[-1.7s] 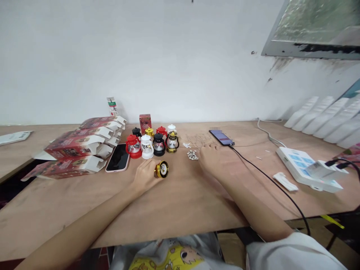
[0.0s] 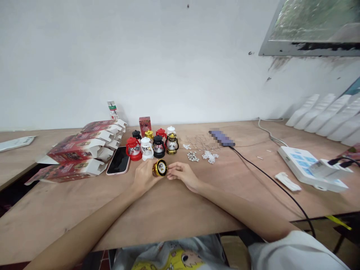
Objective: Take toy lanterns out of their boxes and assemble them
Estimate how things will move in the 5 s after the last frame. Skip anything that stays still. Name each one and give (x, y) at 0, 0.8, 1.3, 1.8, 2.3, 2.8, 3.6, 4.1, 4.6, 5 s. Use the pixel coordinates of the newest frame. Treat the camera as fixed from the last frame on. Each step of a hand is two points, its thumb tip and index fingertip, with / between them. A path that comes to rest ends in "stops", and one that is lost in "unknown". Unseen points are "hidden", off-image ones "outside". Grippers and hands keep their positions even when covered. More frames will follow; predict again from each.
shiny gold toy lantern: (158, 169) (157, 170) (157, 169) (155, 168) (146, 158) (145, 159) (133, 154) (133, 154) (134, 159) (134, 159)
red lantern box: (145, 124) (145, 124) (145, 124) (145, 124) (145, 124) (145, 124) (144, 125) (145, 127) (175, 141) (170, 165)
left hand: (162, 170)/(158, 164) (162, 168)/(164, 169) (161, 167)/(164, 167) (161, 168)/(167, 165) (158, 167)/(166, 164) (155, 168)/(164, 164) (147, 166)/(154, 161) (148, 164)/(155, 158) (162, 173)/(162, 157) (162, 167)/(161, 161)
right hand: (168, 171)/(169, 169) (167, 178)/(167, 176) (166, 177)/(167, 176) (177, 169)/(175, 169) (199, 158)/(199, 156) (199, 152)/(195, 153) (148, 122)/(143, 113) (142, 128)/(146, 117) (193, 143)/(197, 128) (191, 157)/(182, 150)

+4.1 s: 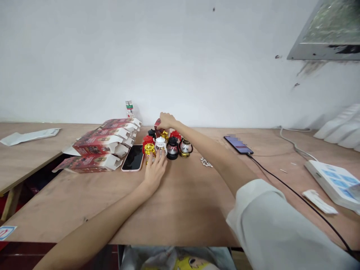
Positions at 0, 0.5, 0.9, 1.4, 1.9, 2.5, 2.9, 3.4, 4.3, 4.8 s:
red lantern box: (160, 126) (196, 143) (187, 167) (180, 162) (182, 164) (160, 120) (157, 92) (172, 116) (173, 126) (180, 124)
bronze toy lantern: hidden hidden hidden hidden hidden (206, 128) (184, 160) (190, 163) stops
left hand: (161, 164)/(168, 158) (175, 174)/(176, 158) (178, 168)/(176, 162) (168, 161)/(169, 159) (174, 166)/(170, 160) (159, 128)/(137, 117) (172, 111)/(145, 73) (173, 127)/(173, 109) (178, 134)/(165, 121) (180, 130)/(174, 122)
right hand: (157, 127)/(160, 117) (213, 147)/(217, 131) (208, 160)/(198, 152) (205, 160)/(200, 164) (195, 164)/(194, 164) (220, 129)/(222, 133) (185, 150)/(188, 153) (193, 122)/(186, 119) (196, 130)/(186, 134) (206, 117)/(189, 133)

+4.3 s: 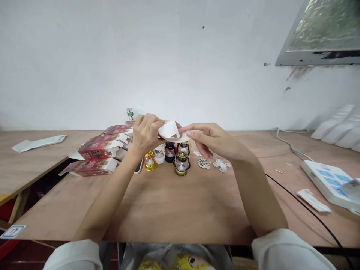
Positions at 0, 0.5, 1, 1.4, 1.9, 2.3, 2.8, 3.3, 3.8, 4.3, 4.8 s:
red lantern box: (165, 130) (169, 128) (155, 122) (79, 145) (82, 171) (95, 175) (93, 182) (83, 172) (98, 162) (92, 174) (84, 182)
flattened red lantern box: (91, 168) (91, 168) (91, 168) (91, 168) hidden hidden hidden hidden hidden (99, 166) (91, 169)
left hand: (173, 138)/(161, 126) (174, 134)/(168, 127) (160, 131)/(151, 120) (96, 153)/(96, 142) (94, 176)/(91, 166) (113, 188)/(122, 176) (100, 194)/(115, 181) (98, 172)/(102, 161) (109, 170)/(105, 147) (97, 181)/(92, 166) (95, 196)/(94, 175)
right hand: (184, 133)/(177, 137) (192, 122)/(180, 136) (208, 118)/(186, 124) (234, 107)/(220, 124) (202, 137)/(192, 142) (152, 193)/(134, 182) (164, 173)/(152, 156) (168, 169)/(166, 160) (155, 193)/(136, 185) unknown

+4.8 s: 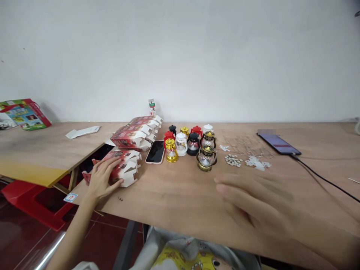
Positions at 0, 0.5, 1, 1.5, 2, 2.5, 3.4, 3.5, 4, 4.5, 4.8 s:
red lantern box: (114, 167) (107, 159) (114, 153) (115, 149) stops
flattened red lantern box: (119, 155) (113, 167) (117, 165) (114, 163) stops
bronze toy lantern: (206, 158) (206, 158) (205, 158) (201, 160) (197, 163) (198, 163) (200, 164) stops
thin wire lantern handle: hidden hidden hidden hidden hidden (220, 158) (236, 143) (246, 133) (227, 129) (226, 132) hidden
left hand: (123, 179)/(122, 161) (111, 166)/(108, 153) (121, 165)/(115, 144) (155, 177)/(150, 155) (202, 170)/(196, 161) (202, 170)/(194, 160) (203, 168)/(196, 164) (203, 169)/(196, 165) stops
right hand: (223, 187)/(210, 193) (209, 180)/(201, 178) (204, 159)/(199, 146) (205, 161)/(203, 154) (206, 173)/(205, 169) (226, 158)/(226, 162) (241, 141)/(238, 145) (244, 129)/(243, 134) (226, 127)/(225, 128) (225, 134)/(224, 135) (230, 128)/(229, 131)

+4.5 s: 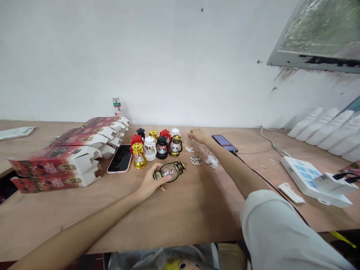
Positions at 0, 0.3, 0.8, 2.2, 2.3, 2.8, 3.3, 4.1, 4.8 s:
bronze toy lantern: (170, 172) (170, 171) (168, 170) (167, 184) (167, 184) (168, 183) (167, 181) (165, 178) (166, 178)
small white battery cover: hidden hidden hidden (173, 185) (173, 185) (173, 183) (174, 182) (180, 172) hidden
left hand: (173, 177)/(167, 171) (173, 177)/(165, 169) (173, 176)/(163, 170) (170, 186)/(172, 177) (171, 186)/(172, 176) (170, 186)/(175, 174) (169, 186)/(173, 174) (165, 182)/(169, 170) (163, 182)/(170, 172)
right hand: (190, 138)/(190, 139) (194, 133)/(193, 136) (183, 170)/(183, 159) (174, 186)/(172, 182) (173, 188)/(171, 183) (174, 187)/(174, 181) (179, 183)/(177, 182) (186, 173)/(181, 175) (209, 154)/(207, 155)

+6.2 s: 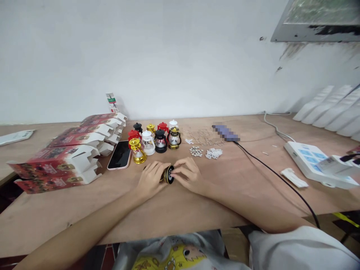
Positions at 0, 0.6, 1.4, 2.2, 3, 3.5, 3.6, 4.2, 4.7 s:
bronze toy lantern: (165, 175) (165, 174) (166, 175) (165, 174) (162, 169) (135, 127) (128, 112) (132, 106) (130, 125)
left hand: (167, 178)/(171, 167) (167, 177)/(170, 166) (169, 178)/(171, 167) (168, 177)/(170, 166) (171, 172)/(178, 170) (142, 126)/(148, 126) (137, 111)/(141, 117) (144, 112)/(142, 106) (131, 129)/(134, 124)
right hand: (173, 173)/(173, 175) (173, 173)/(172, 173) (174, 175)/(172, 175) (174, 174)/(173, 176) (173, 172)/(167, 176) (194, 152)/(194, 154) (198, 150)/(196, 152) (195, 151)/(191, 153) (193, 143)/(190, 143)

